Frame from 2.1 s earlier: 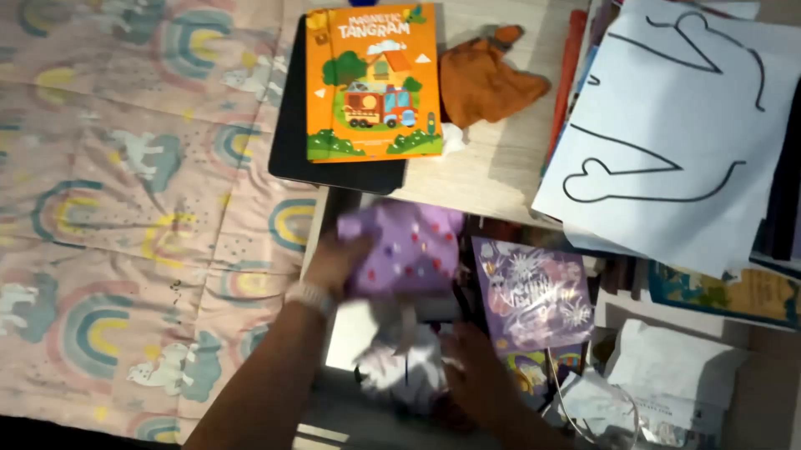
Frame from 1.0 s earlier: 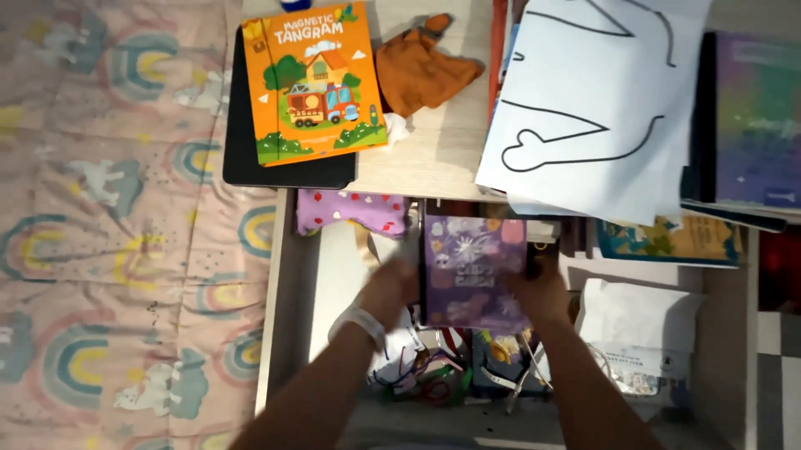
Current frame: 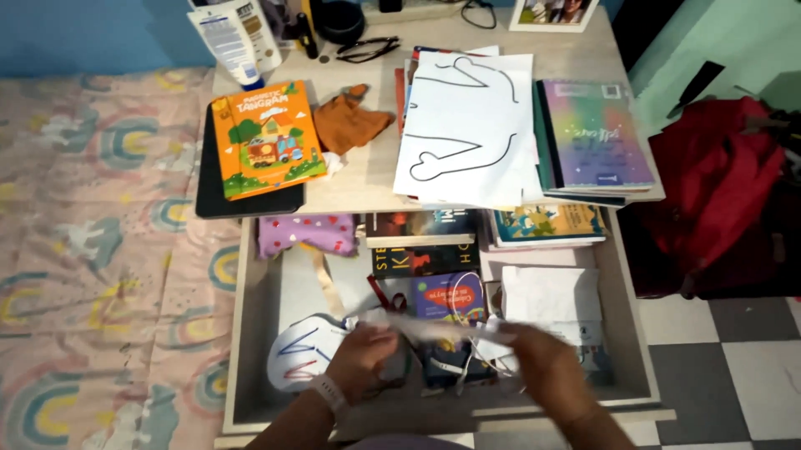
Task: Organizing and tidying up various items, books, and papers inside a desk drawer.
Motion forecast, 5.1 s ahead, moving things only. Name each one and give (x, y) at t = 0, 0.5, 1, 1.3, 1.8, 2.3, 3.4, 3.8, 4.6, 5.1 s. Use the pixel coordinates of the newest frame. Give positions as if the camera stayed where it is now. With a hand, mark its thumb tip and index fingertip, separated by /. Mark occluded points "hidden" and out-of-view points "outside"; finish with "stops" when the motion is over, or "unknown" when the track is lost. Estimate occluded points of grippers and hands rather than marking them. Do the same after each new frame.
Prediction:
purple capybara notebook: (438, 329) (615, 120) (586, 130) (592, 133) stops
white paper craft with red and blue yarn: (308, 352) (308, 352) (341, 328) (356, 344) (383, 343) (408, 249) (474, 120) stops
small white badge with red ribbon: (382, 310) (382, 310) (382, 310) (382, 310) (382, 310) (382, 310) (416, 301) (354, 250) (421, 336) (372, 346)
left hand: (389, 339)/(390, 328) (365, 339)/(365, 331) (335, 339)/(320, 308) (335, 337)/(335, 336) (357, 313)/(362, 304) (350, 248)/(373, 239) (399, 321)/(396, 321) (344, 266)/(346, 264) (398, 355)/(401, 353) (366, 351)/(371, 352)
right hand: (528, 336)/(510, 325) (654, 153)/(652, 134) (600, 196)/(589, 202) (444, 343)/(439, 334) (434, 324)/(437, 326) (471, 260)/(464, 254) (417, 335)/(412, 283) (410, 379)/(415, 375) (428, 347)/(426, 351) (385, 339)/(394, 320)

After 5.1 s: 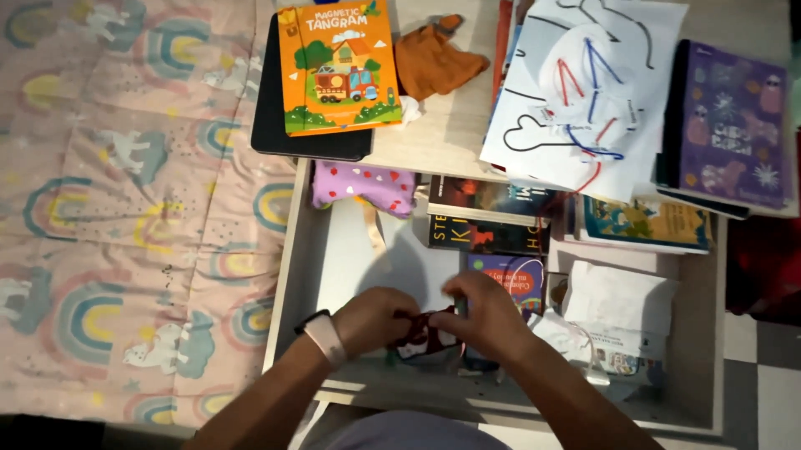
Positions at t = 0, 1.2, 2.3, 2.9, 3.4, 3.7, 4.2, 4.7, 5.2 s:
small white badge with red ribbon: (425, 335) (427, 188) stops
cream medal card with green ribbon: hidden (417, 323) (476, 359) (500, 298) (493, 293) (523, 360) (457, 247) (491, 346) (472, 285)
pink wristwatch: hidden (435, 367) (565, 294) (649, 342) stops
left hand: (410, 328)/(413, 327) (409, 302)/(412, 294) (400, 248)/(409, 254) (396, 237)/(414, 239) (452, 248)/(482, 238) (496, 289)/(518, 285) (409, 211)/(434, 195) (459, 312)/(468, 297) (436, 277)/(445, 261)
right hand: (433, 320)/(445, 300) (438, 343)/(441, 336) (606, 287)/(595, 280) (535, 282)/(526, 269) (498, 372)/(504, 348) (621, 267)/(590, 235) (493, 332)/(474, 339) (564, 304)/(552, 292) (456, 330)/(446, 313)

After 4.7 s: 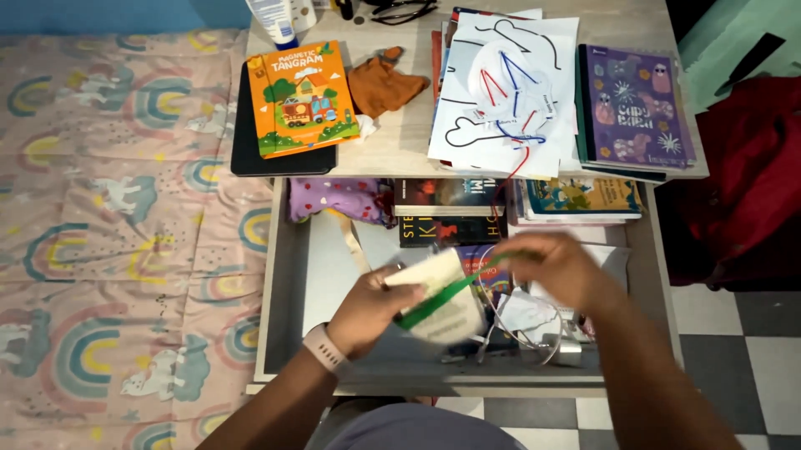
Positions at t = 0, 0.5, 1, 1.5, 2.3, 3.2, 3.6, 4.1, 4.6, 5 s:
cream medal card with green ribbon: (437, 297) (423, 259) (419, 270) (396, 280) (383, 207) (381, 190) stops
purple and navy paperback book: (486, 281) (486, 281) (486, 281) (486, 281) (486, 281) (486, 281) (484, 304) (490, 291) (487, 263) (440, 237)
white charger with cable: (523, 325) (523, 325) (523, 325) (523, 325) (523, 325) (523, 325) (511, 302) (518, 291) (523, 310) (523, 310)
left hand: (418, 289)/(427, 279) (399, 266)/(406, 253) (384, 306)/(395, 311) (384, 288)/(391, 283) (391, 192)/(381, 190) (411, 292)/(412, 291) (448, 337)/(452, 335) (486, 314)/(477, 302) (451, 295)/(445, 280) (390, 239)/(395, 236)
right hand: (503, 272)/(494, 265) (422, 314)/(414, 303) (448, 280)/(443, 288) (421, 270)/(418, 276) (415, 250)/(412, 256) (512, 299)/(516, 303) (518, 304)/(518, 301) (525, 313)/(514, 297) (544, 251)/(499, 244) (460, 289)/(460, 271)

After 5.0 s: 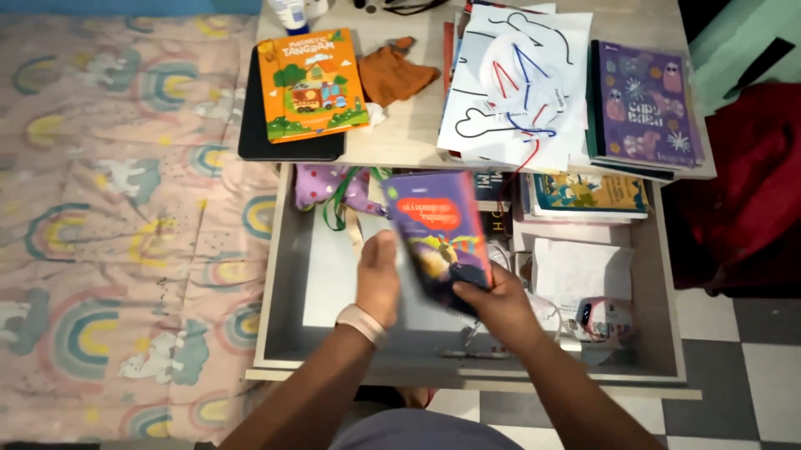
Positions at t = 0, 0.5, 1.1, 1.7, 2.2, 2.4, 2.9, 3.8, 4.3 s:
purple and navy paperback book: (438, 238) (426, 254) (416, 244) (440, 303) (428, 253) (411, 253) (332, 247) (361, 252) (421, 300)
left hand: (388, 238)/(393, 235) (393, 239)/(423, 239) (467, 276)/(449, 232) (402, 265)/(414, 264) (372, 243)/(404, 243) (366, 256)/(386, 257) (281, 263)/(314, 261) (298, 262)/(345, 262) (334, 285)/(388, 283)
right hand: (457, 290)/(457, 272) (421, 321)/(443, 251) (458, 295)/(443, 253) (480, 296)/(465, 290) (380, 248)/(381, 216) (390, 261)/(403, 203) (376, 146)/(376, 119) (348, 369)/(330, 299) (362, 366)/(363, 298)

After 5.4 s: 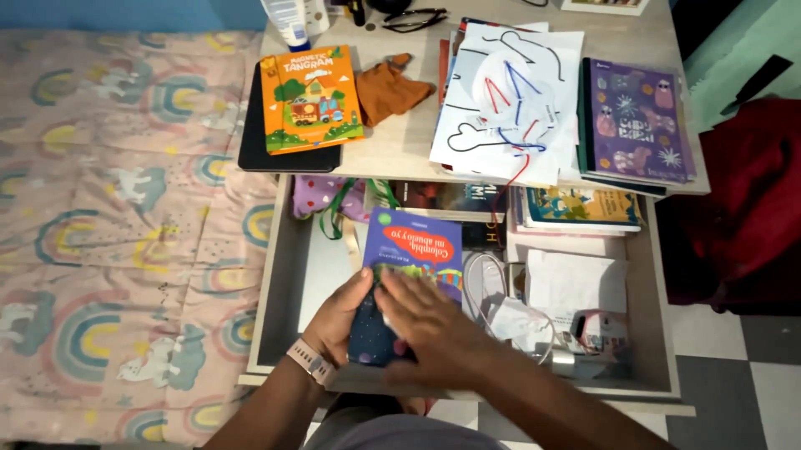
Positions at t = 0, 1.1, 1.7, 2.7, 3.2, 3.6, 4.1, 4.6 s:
purple and navy paperback book: (407, 288) (322, 265) (314, 248) (363, 235) stops
crumpled white tissue: (389, 320) (366, 360) (347, 352) (465, 344) (553, 338) (528, 348) (512, 336) (537, 333)
creased white paper slip: (521, 325) (521, 325) (521, 325) (517, 310) (525, 287) (502, 271) (511, 260) (494, 247)
left hand: (364, 266)/(399, 272) (298, 279)/(321, 296) (302, 271)/(305, 278) (421, 316)/(419, 291) (528, 270)/(530, 276) (487, 276)/(484, 282) (489, 260)/(500, 271) (436, 248)/(434, 256)
right hand: (384, 383)/(381, 289) (355, 336)/(363, 338) (341, 323)/(347, 327) (517, 310)/(519, 309) (549, 278)/(554, 291) (502, 293)/(502, 298) (495, 283)/(504, 298) (527, 275)/(532, 294)

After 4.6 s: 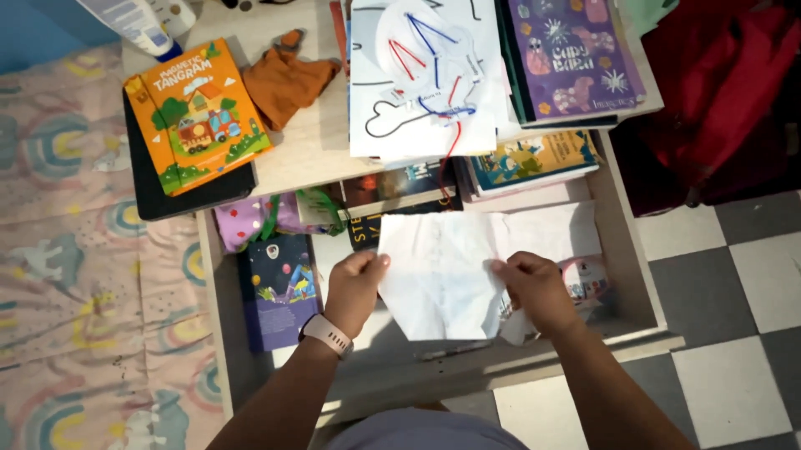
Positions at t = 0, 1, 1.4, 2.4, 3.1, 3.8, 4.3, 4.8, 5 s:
pink wristwatch: (582, 278) (582, 278) (577, 273) (565, 260) (454, 265) (322, 215) (305, 200) (311, 197) (311, 197)
crumpled white tissue: (516, 329) (557, 301) (576, 288) (604, 326) hidden hidden hidden hidden (479, 337)
creased white paper slip: (441, 275) (416, 49) (416, 49) (416, 49) hidden hidden hidden hidden hidden
white printed envelope: (553, 234) (528, 219) (481, 220) (397, 50) (397, 76) stops
left hand: (388, 261)/(389, 269) (413, 249)/(411, 239) (448, 234)/(445, 216) (431, 113)/(421, 68) (445, 278)/(448, 269) (315, 205)/(315, 204) (302, 205)/(298, 197) (397, 301)/(405, 284) (400, 297)/(398, 285)
right hand: (494, 264)/(503, 283) (555, 208)/(556, 208) (552, 219)/(557, 220) (580, 271)/(591, 266) (465, 284)/(464, 275) (455, 311)/(456, 297) (477, 289)/(479, 277) (442, 295)/(447, 286) (451, 288)/(454, 283)

